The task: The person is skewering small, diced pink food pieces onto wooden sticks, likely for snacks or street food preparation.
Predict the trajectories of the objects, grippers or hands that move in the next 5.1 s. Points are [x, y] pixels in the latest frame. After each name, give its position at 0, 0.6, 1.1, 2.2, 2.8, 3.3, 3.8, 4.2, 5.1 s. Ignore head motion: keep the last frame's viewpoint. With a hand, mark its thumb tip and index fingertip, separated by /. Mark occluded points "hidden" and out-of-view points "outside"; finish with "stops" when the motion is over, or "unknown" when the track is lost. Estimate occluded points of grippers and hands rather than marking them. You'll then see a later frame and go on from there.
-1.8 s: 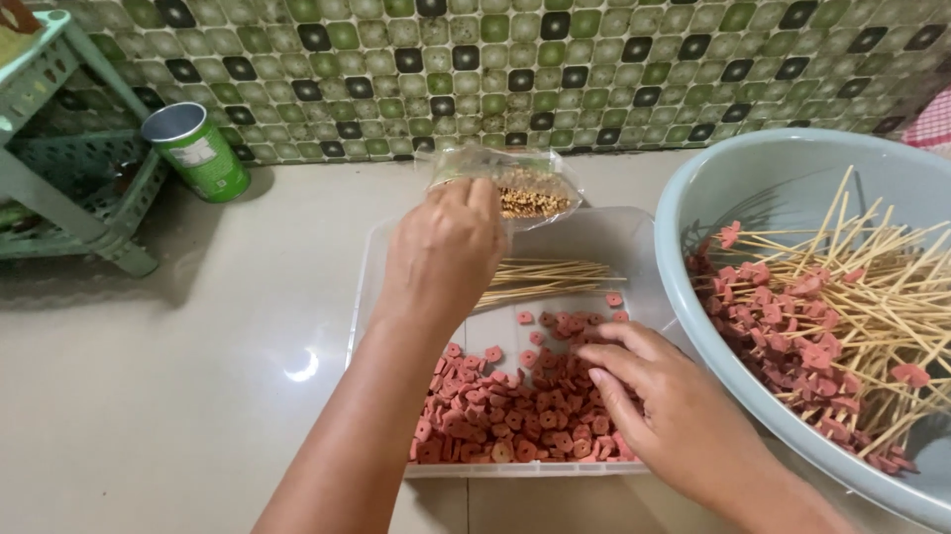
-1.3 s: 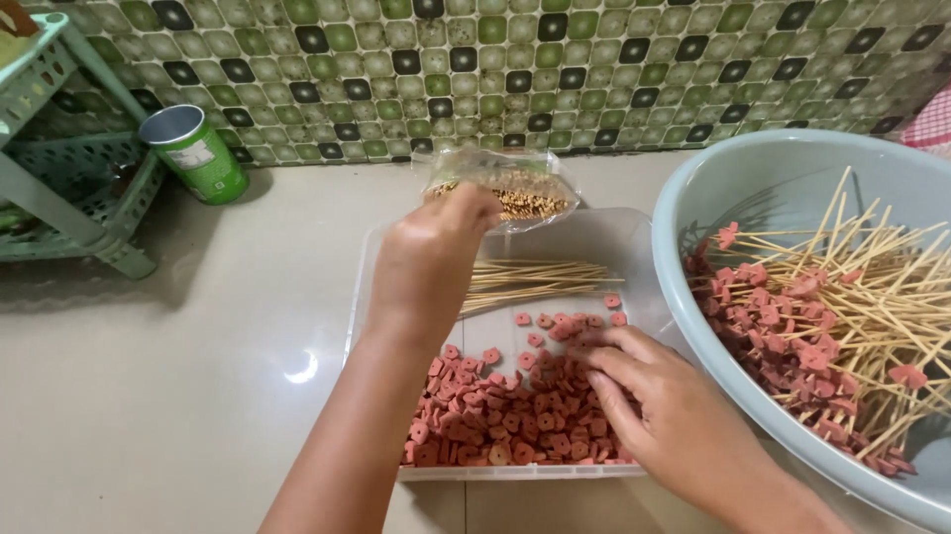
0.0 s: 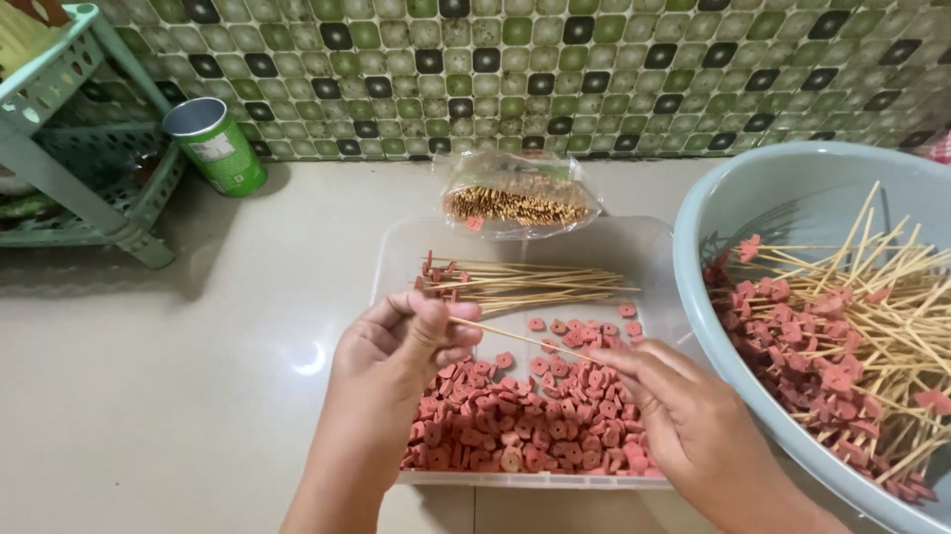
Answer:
wooden skewer: [523, 338] [533, 334] [548, 324] [535, 347] [532, 348] [534, 347] [540, 355] [537, 356] [521, 257]
left hand: [439, 308]/[444, 314] [527, 424]/[523, 389] [473, 393]/[510, 374] [470, 318]/[467, 300] [466, 312]/[454, 295] [463, 314]/[468, 283] [495, 322]/[488, 298] [490, 331]/[498, 311] [434, 267]/[446, 278]
right hand: [638, 390]/[594, 358] [651, 397]/[594, 360] [649, 396]/[594, 348] [634, 402]/[566, 351] [633, 403]/[567, 352] [644, 406]/[568, 351] [642, 405]/[569, 353] [642, 402]/[569, 357] [609, 395]/[579, 332]

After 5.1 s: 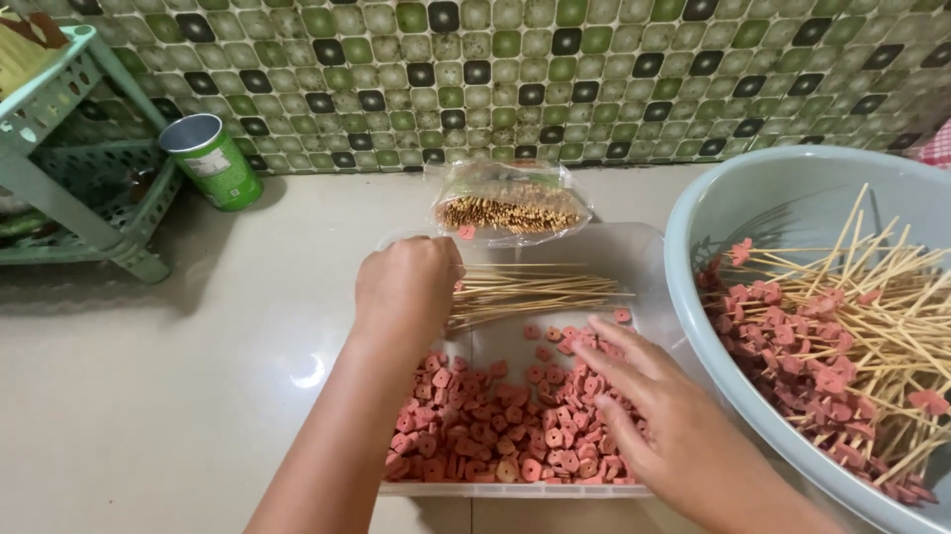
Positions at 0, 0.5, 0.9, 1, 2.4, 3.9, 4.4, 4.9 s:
left hand: [426, 277]/[439, 289] [458, 290]/[461, 294] [474, 252]/[484, 228] [464, 257]/[480, 234] [494, 221]/[490, 239] [547, 422]/[561, 408] [559, 427]/[557, 411] [558, 428]/[588, 413]
right hand: [601, 403]/[571, 340] [598, 401]/[568, 361] [594, 406]/[576, 374] [594, 406]/[571, 373] [594, 400]/[569, 374] [621, 382]/[575, 362] [621, 381]/[578, 361] [624, 379]/[587, 355]

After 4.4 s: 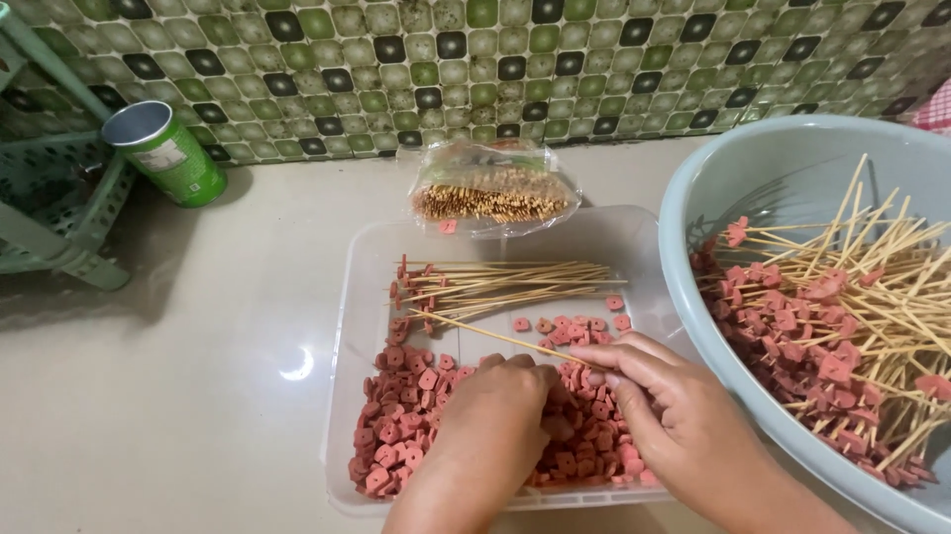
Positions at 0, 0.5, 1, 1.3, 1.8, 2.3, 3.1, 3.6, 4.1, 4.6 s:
small pink food piece: hidden hidden hidden [436, 286] [431, 295] [431, 299] [439, 310] [444, 317] [438, 313] hidden
left hand: [551, 423]/[549, 406] [550, 427]/[581, 410] [467, 313]/[472, 297] [440, 301]/[444, 284] [419, 293]/[402, 281] [426, 292]/[405, 281] [509, 331]/[499, 294] [464, 329]/[461, 310] [453, 325]/[449, 308] [438, 320]/[455, 328]
right hand: [615, 377]/[569, 357] [619, 376]/[579, 350] [618, 380]/[571, 335] [614, 380]/[564, 342] [612, 382]/[559, 341] [614, 384]/[562, 342] [615, 386]/[558, 344] [627, 392]/[558, 350] [628, 385]/[563, 345] [611, 381]/[567, 331]

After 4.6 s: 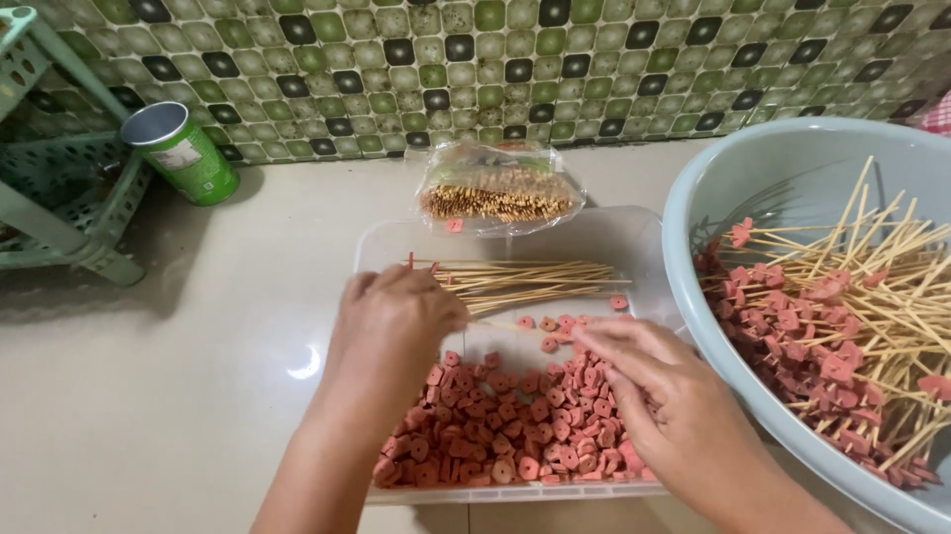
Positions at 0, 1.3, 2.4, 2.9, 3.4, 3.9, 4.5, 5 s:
wooden skewer: hidden hidden hidden [575, 276] [555, 281] [549, 297] [543, 313] [524, 331]
left hand: [444, 317]/[460, 325] [452, 215]/[473, 187] [533, 224]/[550, 194] [710, 440]/[709, 442] [571, 446]/[561, 353] [530, 427]/[571, 413] [519, 352]/[542, 339] [433, 292]/[439, 280]
right hand: [614, 378]/[570, 329] [609, 374]/[573, 346] [616, 372]/[581, 335] [619, 315]/[586, 274] [627, 345]/[598, 343] [619, 355]/[594, 351] [616, 364]/[580, 335] [621, 386]/[562, 337]

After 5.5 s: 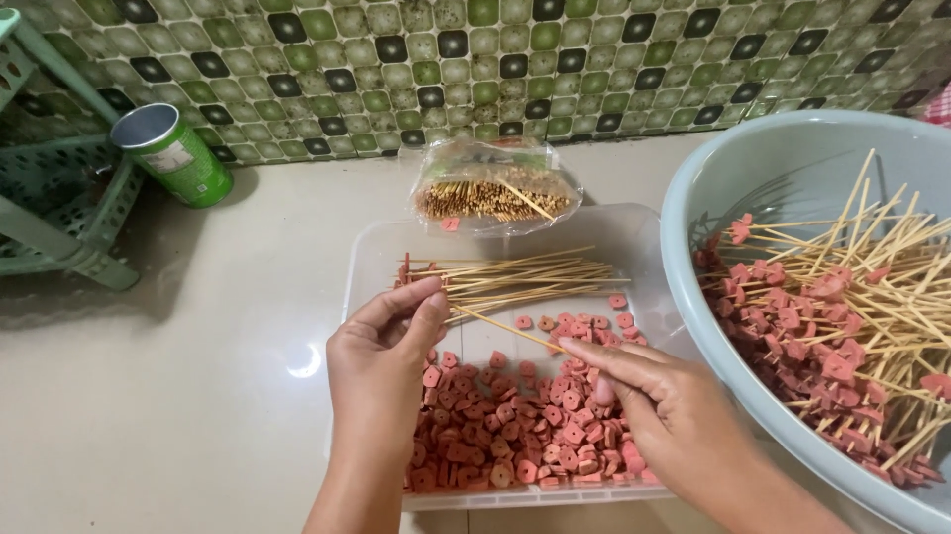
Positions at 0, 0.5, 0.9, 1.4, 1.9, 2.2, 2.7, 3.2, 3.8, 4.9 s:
wooden skewer: [520, 334] [523, 334] [520, 339] [517, 339] [513, 279] hidden hidden hidden hidden hidden
left hand: [440, 298]/[442, 284] [466, 305]/[443, 276] [461, 300]/[464, 289] [480, 309]/[465, 275] [410, 263]/[433, 285] [434, 257]/[434, 262] [496, 225]/[469, 245] [465, 222]/[470, 211] [456, 212]/[465, 216] [448, 200]/[450, 205]
right hand: [625, 383]/[561, 341] [626, 383]/[561, 339] [621, 385]/[556, 341] [624, 386]/[557, 343] [585, 389]/[564, 319] [583, 387]/[562, 324] [582, 387]/[564, 338] [584, 383]/[562, 343] [585, 382]/[560, 346] [586, 384]/[571, 353]

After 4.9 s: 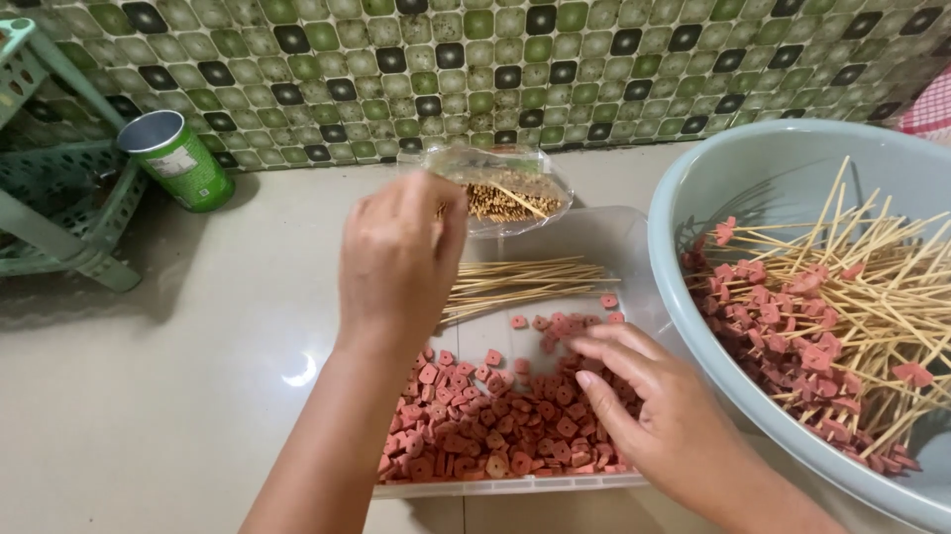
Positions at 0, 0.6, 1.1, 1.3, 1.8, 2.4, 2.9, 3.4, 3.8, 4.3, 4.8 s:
wooden skewer: hidden [407, 277] [512, 344] [527, 326] [529, 328] [529, 330] [534, 326] [529, 330] stops
left hand: [451, 203]/[453, 208] [298, 236]/[314, 243] [433, 299]/[432, 313] [420, 306]/[446, 304] [513, 429]/[518, 404] [518, 414]/[514, 413] [530, 379]/[533, 389] [450, 289]/[465, 310] [449, 291]/[463, 304] [451, 294]/[461, 301] [451, 295]/[456, 297]
right hand: [582, 379]/[568, 351] [614, 360]/[595, 300] [588, 394]/[559, 363] [603, 381]/[567, 352] [601, 377]/[571, 350] [602, 378]/[567, 354] [601, 378]/[567, 340] [603, 390]/[556, 337] [598, 393]/[552, 336] stops

